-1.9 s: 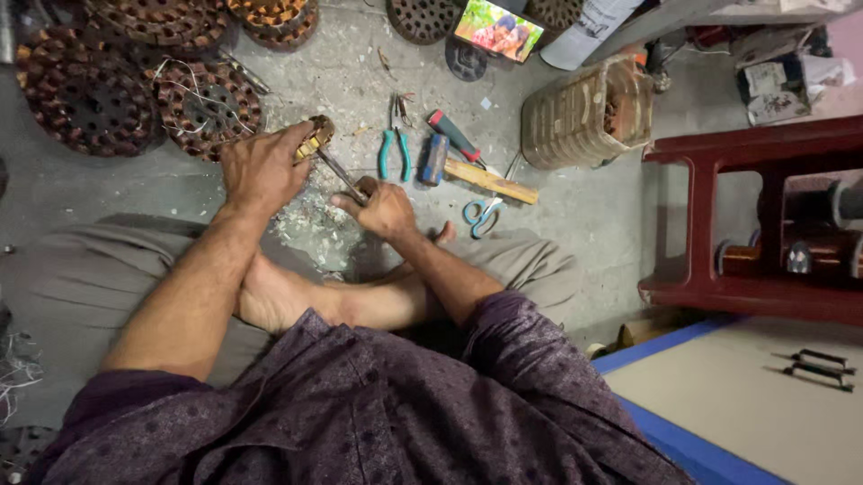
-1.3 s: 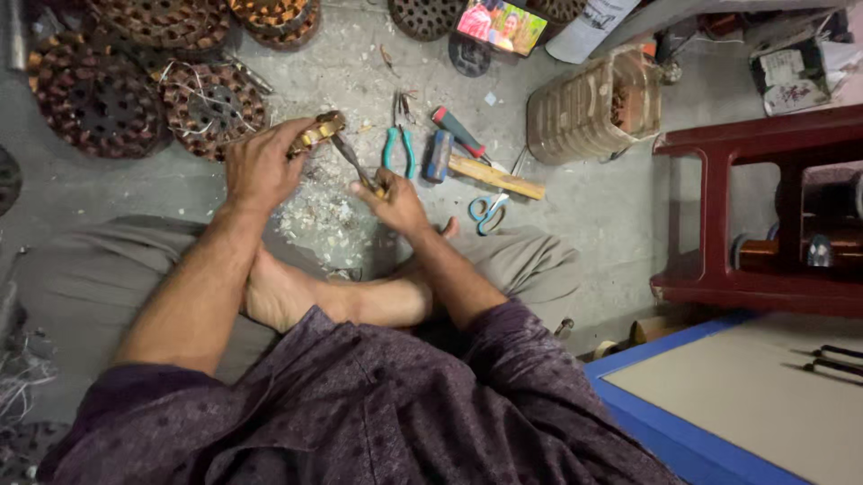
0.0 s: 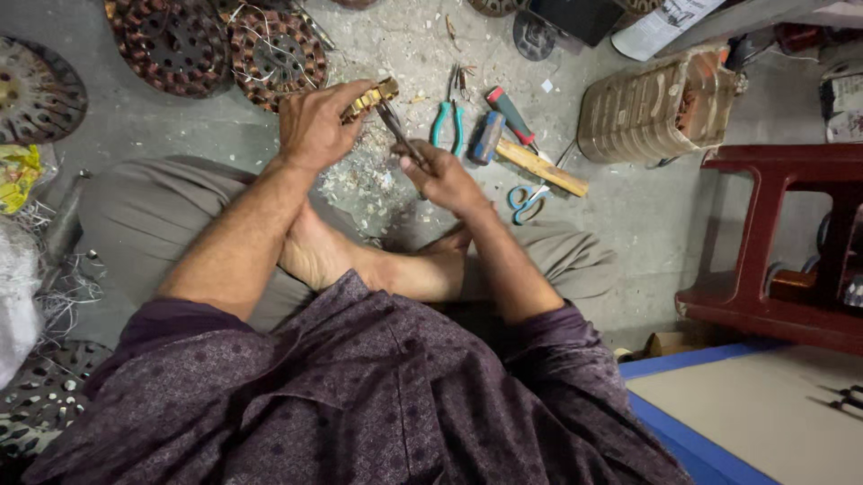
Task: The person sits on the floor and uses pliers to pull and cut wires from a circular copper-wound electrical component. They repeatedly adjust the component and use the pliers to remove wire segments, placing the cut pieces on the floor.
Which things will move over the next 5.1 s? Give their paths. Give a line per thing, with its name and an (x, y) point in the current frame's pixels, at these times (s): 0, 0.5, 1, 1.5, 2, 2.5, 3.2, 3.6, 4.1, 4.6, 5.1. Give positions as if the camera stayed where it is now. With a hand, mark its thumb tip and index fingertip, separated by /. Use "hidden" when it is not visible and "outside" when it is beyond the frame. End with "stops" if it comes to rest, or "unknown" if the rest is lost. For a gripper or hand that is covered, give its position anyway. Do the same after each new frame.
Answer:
small copper-wound stator: (368, 100) (369, 97) (373, 101) (328, 72) (321, 80) (327, 67) (334, 74) (344, 78) (349, 83) (339, 73) (348, 81)
yellow-handled combination pliers: (407, 147) (403, 144) (408, 151) (398, 187) (387, 191) stops
teal-handled needle-nose pliers: (449, 109) (449, 109) (449, 109) (449, 109) (439, 124) (418, 161) (420, 161) (420, 160) (402, 175) (394, 183) (422, 169)
left hand: (369, 113)/(373, 83) (369, 113)/(374, 80) (368, 112)/(369, 90) (333, 73)/(310, 42) (322, 93)/(315, 80) (337, 89)/(313, 59) (343, 95)/(320, 62) (354, 101)/(328, 65) (351, 106)/(331, 73) (339, 88)/(316, 67) (355, 100)/(330, 69)
right hand: (402, 166)/(397, 152) (385, 160)/(406, 165) (395, 160)/(416, 164) (391, 202)/(409, 184) (421, 155)/(453, 139) (411, 178)/(404, 172) (411, 178)/(415, 185) (408, 175)/(418, 183) (409, 176)/(404, 209) (392, 194)/(376, 213) (403, 184)/(418, 197)

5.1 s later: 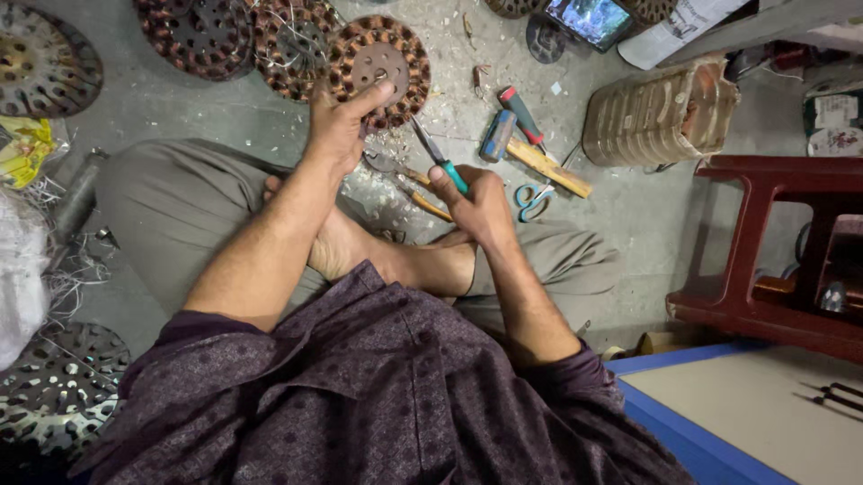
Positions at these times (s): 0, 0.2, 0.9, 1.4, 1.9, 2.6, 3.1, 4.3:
small copper-wound stator: (379, 70) (388, 78) (387, 68) (384, 74) (407, 93) (383, 74) (397, 87) (388, 77)
teal-handled needle-nose pliers: (442, 162) (443, 165) (415, 178) (448, 168) (429, 195) (440, 178) (433, 185) (445, 170)
left hand: (386, 90)/(361, 58) (393, 99)/(374, 63) (383, 82)/(377, 62) (390, 95)/(367, 63) (403, 110)/(359, 85) (386, 93)/(348, 65) (397, 106)/(365, 80) (388, 87)/(370, 65)
right hand: (431, 173)/(441, 188) (434, 174)/(459, 193) (421, 185)/(408, 212) (437, 180)/(447, 193) (454, 187)/(443, 230) (434, 190)/(429, 200) (447, 179)/(442, 218) (440, 186)/(448, 201)

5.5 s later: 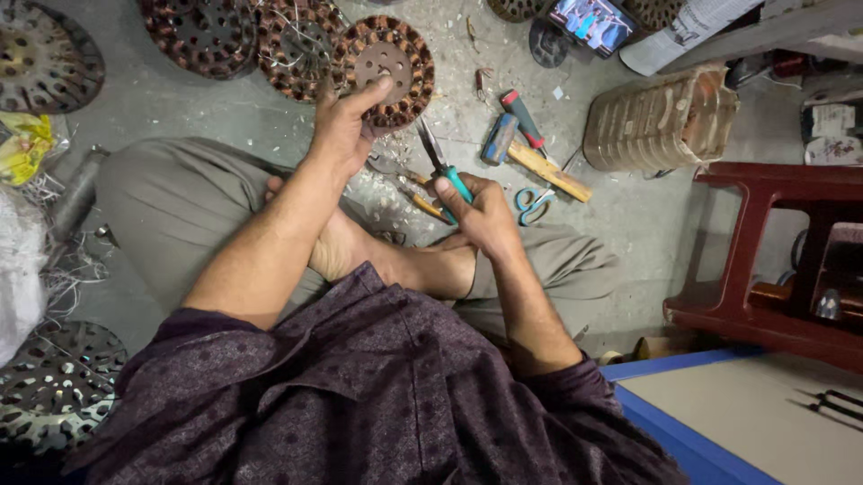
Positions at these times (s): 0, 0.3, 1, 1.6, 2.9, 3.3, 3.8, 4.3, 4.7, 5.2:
small copper-wound stator: (382, 71) (392, 78) (382, 72) (390, 78) (419, 83) (385, 79) (380, 74) (394, 84) (394, 88) (413, 70)
teal-handled needle-nose pliers: (442, 170) (444, 166) (428, 191) (465, 164) (445, 175) (415, 180) (438, 176) (436, 171) (428, 174) (421, 173)
left hand: (383, 86)/(361, 55) (396, 92)/(381, 58) (382, 76)/(378, 49) (387, 89)/(371, 59) (355, 68)/(406, 62) (389, 93)/(365, 60) (384, 88)/(361, 61) (396, 98)/(378, 65) (393, 103)/(377, 68) (384, 77)/(400, 61)
right hand: (438, 185)/(438, 196) (442, 180)/(448, 195) (442, 205)/(418, 215) (460, 179)/(455, 186) (466, 170)/(444, 204) (417, 192)/(404, 206) (432, 189)/(436, 199) (431, 183)/(451, 196) (423, 178)/(425, 213) (439, 161)/(425, 195)

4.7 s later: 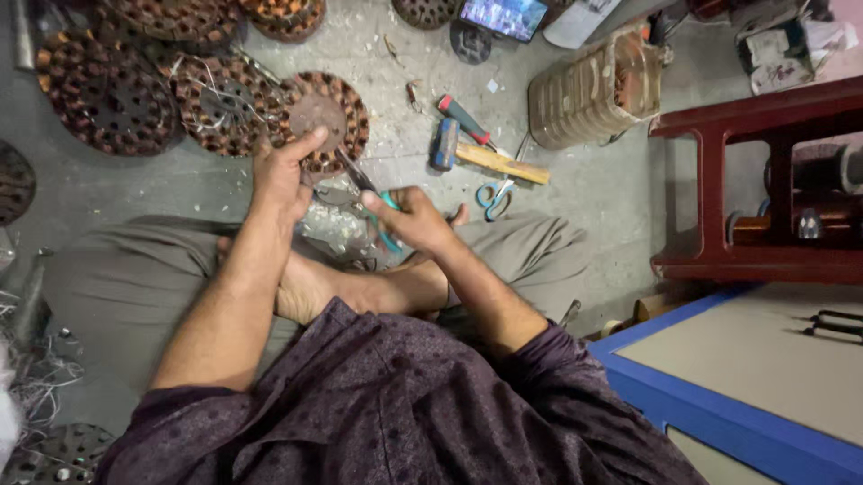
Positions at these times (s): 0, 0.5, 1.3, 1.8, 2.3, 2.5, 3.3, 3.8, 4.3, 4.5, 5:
small copper-wound stator: (317, 121) (326, 102) (299, 109) (311, 110) (320, 116) (320, 112) (300, 113) (307, 114) (329, 126) (324, 117) (293, 112)
teal-handled needle-nose pliers: (371, 195) (362, 197) (376, 191) (375, 187) (369, 207) (369, 201) (389, 190) (387, 187) (382, 215) (373, 205) (372, 199)
left hand: (318, 136)/(296, 106) (295, 116)/(313, 95) (307, 124)/(273, 99) (316, 137)/(262, 123) (321, 137)/(291, 110) (303, 127)/(278, 110) (305, 129)/(277, 100) (313, 131)/(281, 101) (327, 143)/(314, 111) (283, 120)/(312, 104) (299, 119)/(275, 93)
right hand: (366, 201)/(379, 233) (377, 181)/(372, 217) (370, 207)/(386, 212) (368, 195)/(385, 217) (385, 186)/(390, 228) (383, 184)/(387, 224) (385, 205)/(392, 205) (377, 200)/(392, 204) (397, 197)/(393, 243) (393, 190)/(389, 228) (371, 219)/(374, 216)

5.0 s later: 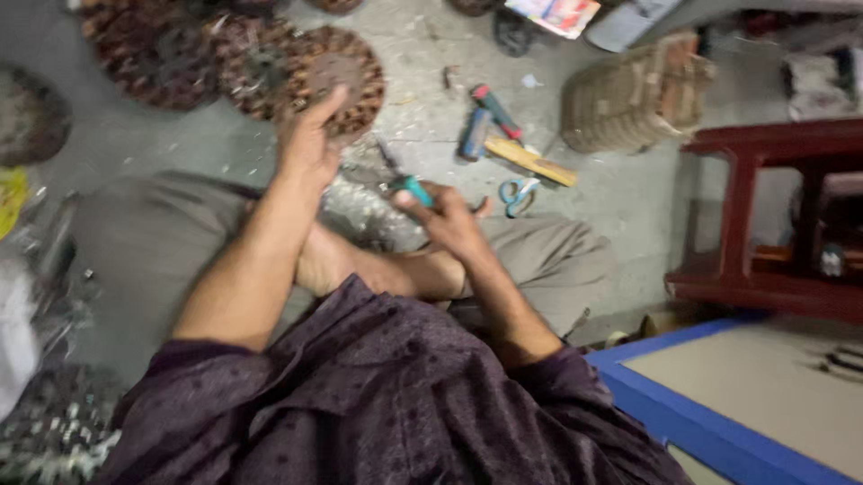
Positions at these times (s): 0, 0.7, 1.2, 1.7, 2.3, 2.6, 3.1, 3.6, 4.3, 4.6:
small copper-wound stator: (334, 82) (347, 86) (364, 93) (334, 74) (343, 80) (353, 87) (365, 97) (344, 88) (353, 88) (355, 97)
teal-handled needle-nose pliers: (403, 179) (415, 169) (407, 187) (391, 186) (415, 168) (416, 168) (402, 195) (381, 189) (411, 171) (400, 184)
left hand: (341, 90)/(318, 61) (353, 99)/(316, 68) (362, 109)/(324, 82) (338, 86)/(322, 61) (342, 90)/(313, 72) (354, 99)/(325, 71) (361, 103)/(358, 77) (351, 96)/(331, 72) (360, 96)/(333, 63) (360, 108)/(335, 70)
right hand: (400, 200)/(402, 197) (408, 184)/(425, 196) (428, 174)/(425, 212) (389, 196)/(378, 205) (410, 180)/(423, 195) (411, 177)/(429, 194) (426, 185)/(421, 223) (391, 197)/(381, 213) (405, 182)/(422, 197) (408, 177)/(402, 207)

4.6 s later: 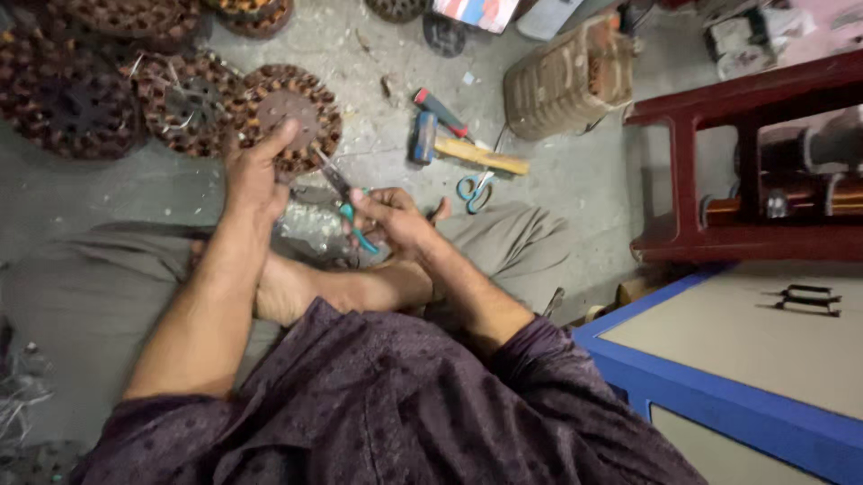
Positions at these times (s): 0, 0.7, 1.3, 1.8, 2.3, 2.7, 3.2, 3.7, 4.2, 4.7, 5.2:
teal-handled needle-nose pliers: (348, 199) (341, 191) (368, 201) (365, 199) (370, 191) (372, 187) (358, 192) (335, 192) (365, 188) (353, 207) (354, 202)
left hand: (293, 129)/(262, 93) (265, 111)/(287, 96) (279, 119)/(267, 98) (287, 120)/(283, 103) (292, 124)/(282, 107) (304, 131)/(279, 96) (301, 134)/(274, 105) (281, 118)/(282, 111) (276, 119)/(259, 105) (281, 119)/(279, 104) (284, 122)/(272, 102)
right hand: (354, 191)/(354, 222) (360, 178)/(341, 209) (364, 214)/(357, 220) (360, 211)/(356, 220) (362, 203)/(369, 210) (365, 201)/(388, 205) (360, 187)/(369, 221) (334, 187)/(335, 214) (360, 201)/(375, 215) (365, 188)/(348, 219) (350, 202)/(358, 227)

